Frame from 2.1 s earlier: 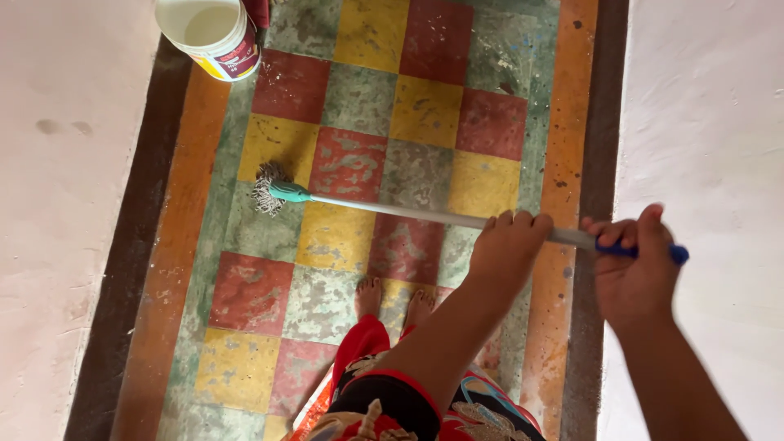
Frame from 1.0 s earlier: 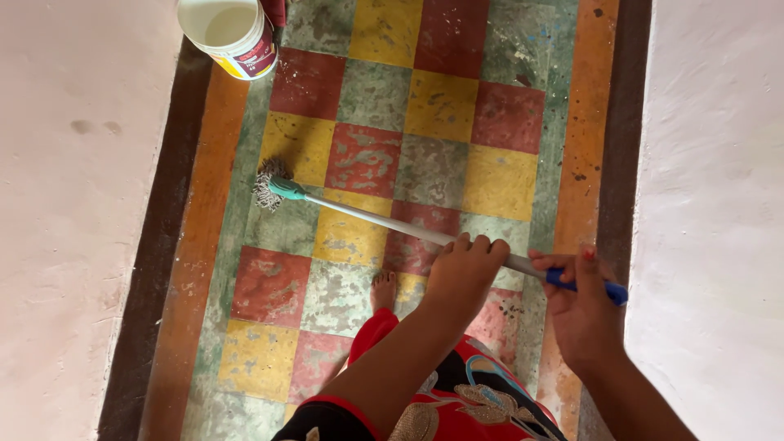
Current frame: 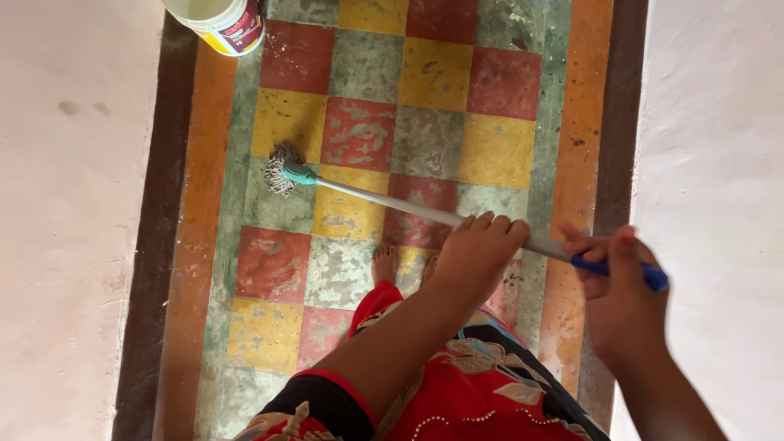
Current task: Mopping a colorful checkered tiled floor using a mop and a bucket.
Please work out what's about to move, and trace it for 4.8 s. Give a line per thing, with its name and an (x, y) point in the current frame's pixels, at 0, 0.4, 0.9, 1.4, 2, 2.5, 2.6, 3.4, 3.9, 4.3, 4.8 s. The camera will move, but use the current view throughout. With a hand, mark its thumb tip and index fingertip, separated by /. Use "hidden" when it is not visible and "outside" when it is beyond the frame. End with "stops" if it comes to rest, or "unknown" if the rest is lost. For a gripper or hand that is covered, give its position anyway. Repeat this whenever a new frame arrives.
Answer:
string mop with teal head and blue grip: (429, 213) (399, 196) (413, 180) (466, 196) (389, 151) (433, 144) (427, 141) (404, 122) (480, 144) (452, 154) (380, 128)
left hand: (510, 253)/(516, 237) (469, 225)/(478, 215) (476, 202)/(485, 186) (537, 225)/(547, 209) (446, 171)/(450, 158) (503, 168)/(512, 155) (494, 165)/(502, 152) (454, 160)/(471, 130) (551, 162)/(568, 143) (527, 174)/(540, 159) (449, 145)/(447, 133)
right hand: (630, 234)/(601, 257) (561, 210)/(541, 229) (598, 174)/(571, 199) (678, 205)/(646, 228) (532, 137)/(508, 160) (616, 127)/(591, 158) (601, 126)/(577, 156) (565, 92)/(539, 122) (731, 101)/(682, 145) (650, 143)/(632, 170) (525, 100)/(507, 125)

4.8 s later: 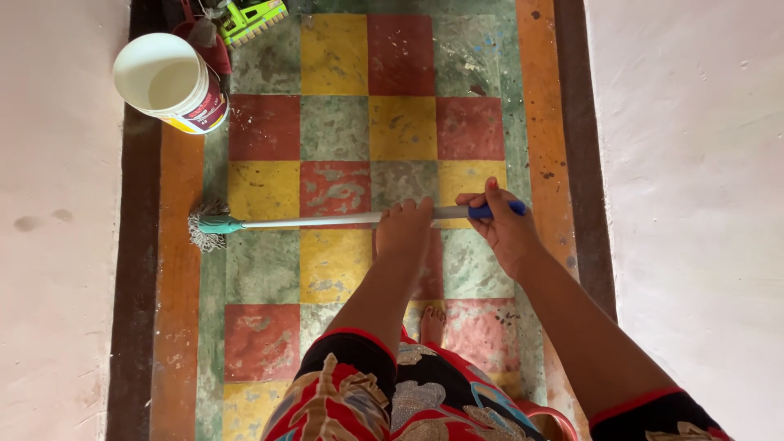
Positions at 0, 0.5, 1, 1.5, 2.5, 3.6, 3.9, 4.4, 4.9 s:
string mop with teal head and blue grip: (355, 218) (365, 241) (386, 236) (457, 252) (391, 203) (368, 180) (338, 176) (391, 178) (372, 190)
left hand: (426, 220)/(423, 209) (437, 250)/(440, 241) (452, 240)/(457, 229) (541, 267)/(552, 257) (474, 224)/(479, 216) (440, 201)/(445, 190) (404, 205)/(408, 186) (462, 196)/(467, 180) (441, 208)/(447, 191)
right hand: (496, 182)/(482, 204) (513, 223)/(497, 245) (542, 204)/(524, 229) (670, 246)/(642, 273) (564, 204)/(547, 222) (519, 168)/(506, 188) (473, 164)/(459, 184) (577, 139)/(555, 174) (539, 157)/(526, 185)

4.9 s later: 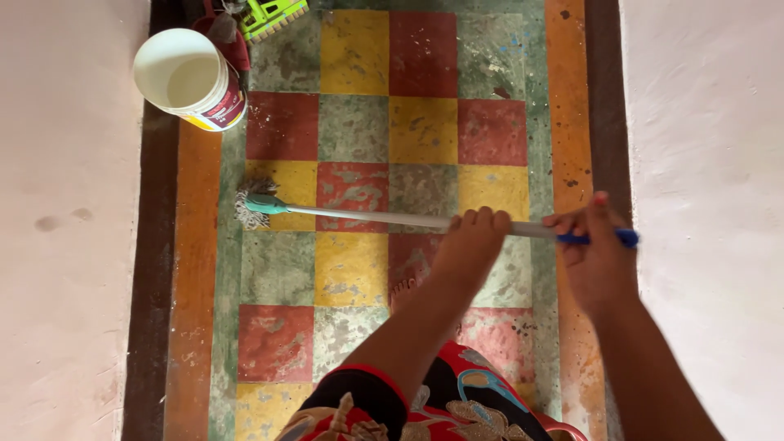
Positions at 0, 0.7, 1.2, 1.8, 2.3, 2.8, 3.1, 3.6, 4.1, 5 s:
string mop with teal head and blue grip: (416, 220) (449, 226) (394, 210) (427, 224) (392, 239) (370, 250) (399, 263) (390, 252) (385, 261) (413, 256)
left hand: (487, 241)/(495, 224) (535, 239)/(543, 226) (470, 218)/(478, 202) (524, 227)/(520, 218) (473, 251)/(477, 239) (441, 258)/(442, 243) (483, 278)/(484, 262) (468, 256)/(465, 252) (455, 264)/(454, 254) (492, 262)/(490, 258)
right hand: (605, 200)/(588, 228) (696, 185)/(663, 224) (573, 171)/(561, 195) (648, 171)/(614, 210) (559, 223)/(544, 244) (534, 232)/(512, 254) (597, 247)/(563, 274) (557, 230)/(535, 253) (561, 240)/(535, 265) (609, 222)/(593, 257)

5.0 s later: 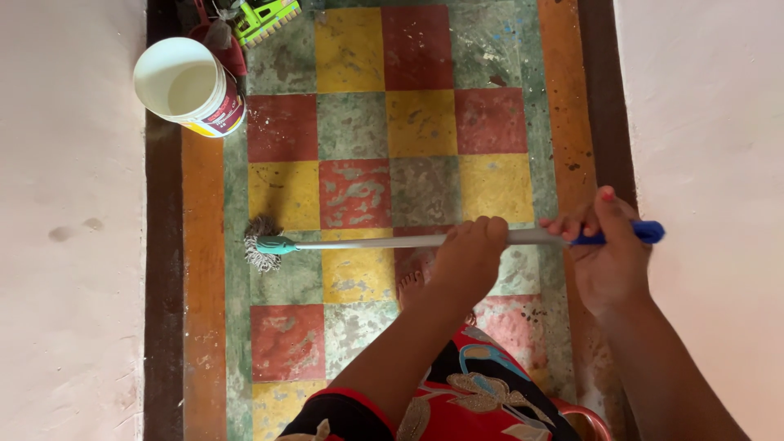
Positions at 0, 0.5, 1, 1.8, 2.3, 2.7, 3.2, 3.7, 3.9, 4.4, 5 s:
string mop with teal head and blue grip: (419, 241) (374, 240) (411, 230) (355, 244) (417, 232) (422, 239) (359, 260) (432, 248) (416, 254) (354, 270) (417, 255)
left hand: (498, 243)/(496, 239) (446, 245)/(444, 225) (501, 225)/(488, 217) (427, 249)/(428, 228) (489, 225)/(493, 219) (498, 241)/(504, 228) (434, 262)/(428, 247) (515, 249)/(519, 236) (493, 257)/(501, 249) (433, 284)/(425, 259) (503, 256)/(499, 251)
right hand: (612, 192)/(599, 229) (523, 197)/(514, 222) (612, 159)/(596, 194) (506, 199)/(494, 219) (634, 158)/(612, 190) (642, 169)/(626, 209) (515, 215)/(503, 241) (675, 170)/(648, 223) (636, 190)/(618, 234) (505, 235)/(492, 257) (627, 192)/(613, 235)

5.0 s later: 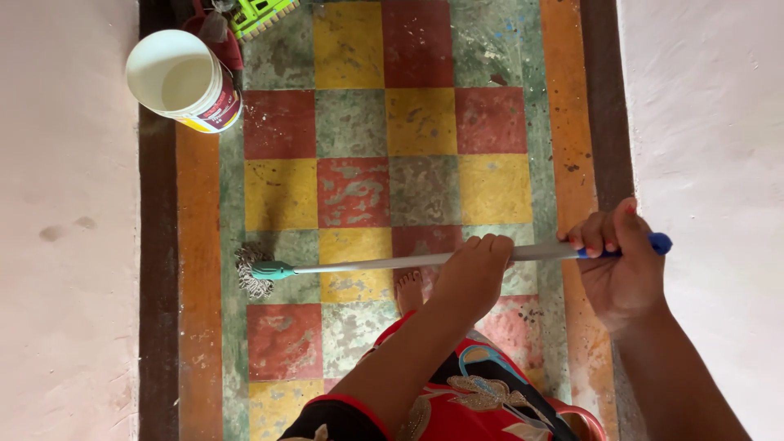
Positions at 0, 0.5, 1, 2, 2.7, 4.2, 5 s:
string mop with teal head and blue grip: (420, 260) (355, 275) (401, 261) (436, 338) (472, 346) (459, 312) (464, 311)
left hand: (507, 261)/(503, 256) (426, 279)/(424, 262) (472, 263)/(483, 248) (496, 334)/(507, 321) (545, 351)/(559, 341) (531, 302)/(541, 295) (531, 292)/(532, 283)
right hand: (637, 201)/(621, 244) (504, 234)/(496, 260) (591, 203)/(579, 234) (619, 325)/(600, 348) (679, 341)/(656, 360) (648, 275)/(633, 296) (662, 272)/(630, 288)

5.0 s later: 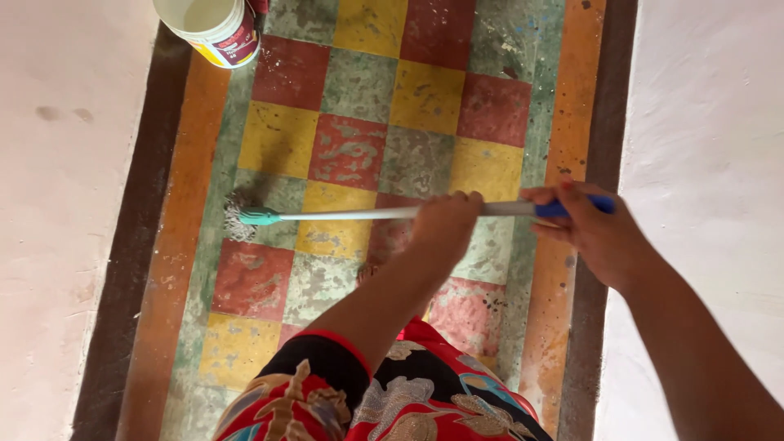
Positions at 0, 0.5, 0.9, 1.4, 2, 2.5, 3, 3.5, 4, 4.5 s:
string mop with teal head and blue grip: (394, 213) (381, 217) (363, 214) (419, 226) (386, 228) (431, 232) (380, 232) (400, 229) (407, 245) (366, 236)
left hand: (464, 215)/(467, 207) (448, 227)/(453, 217) (440, 217)/(429, 208) (494, 246)/(509, 230) (484, 236)/(484, 227) (558, 248)/(552, 232) (483, 240)/(482, 232) (524, 232)/(520, 225) (508, 264)/(514, 257) (482, 249)/(477, 235)
right hand: (568, 183)/(543, 204) (534, 192)/(520, 214) (500, 189)/(484, 209) (600, 206)/(585, 235) (539, 206)/(525, 229) (627, 203)/(611, 239) (534, 213)/(524, 236) (593, 200)/(572, 225) (581, 236)/(560, 260) (530, 217)/(514, 241)

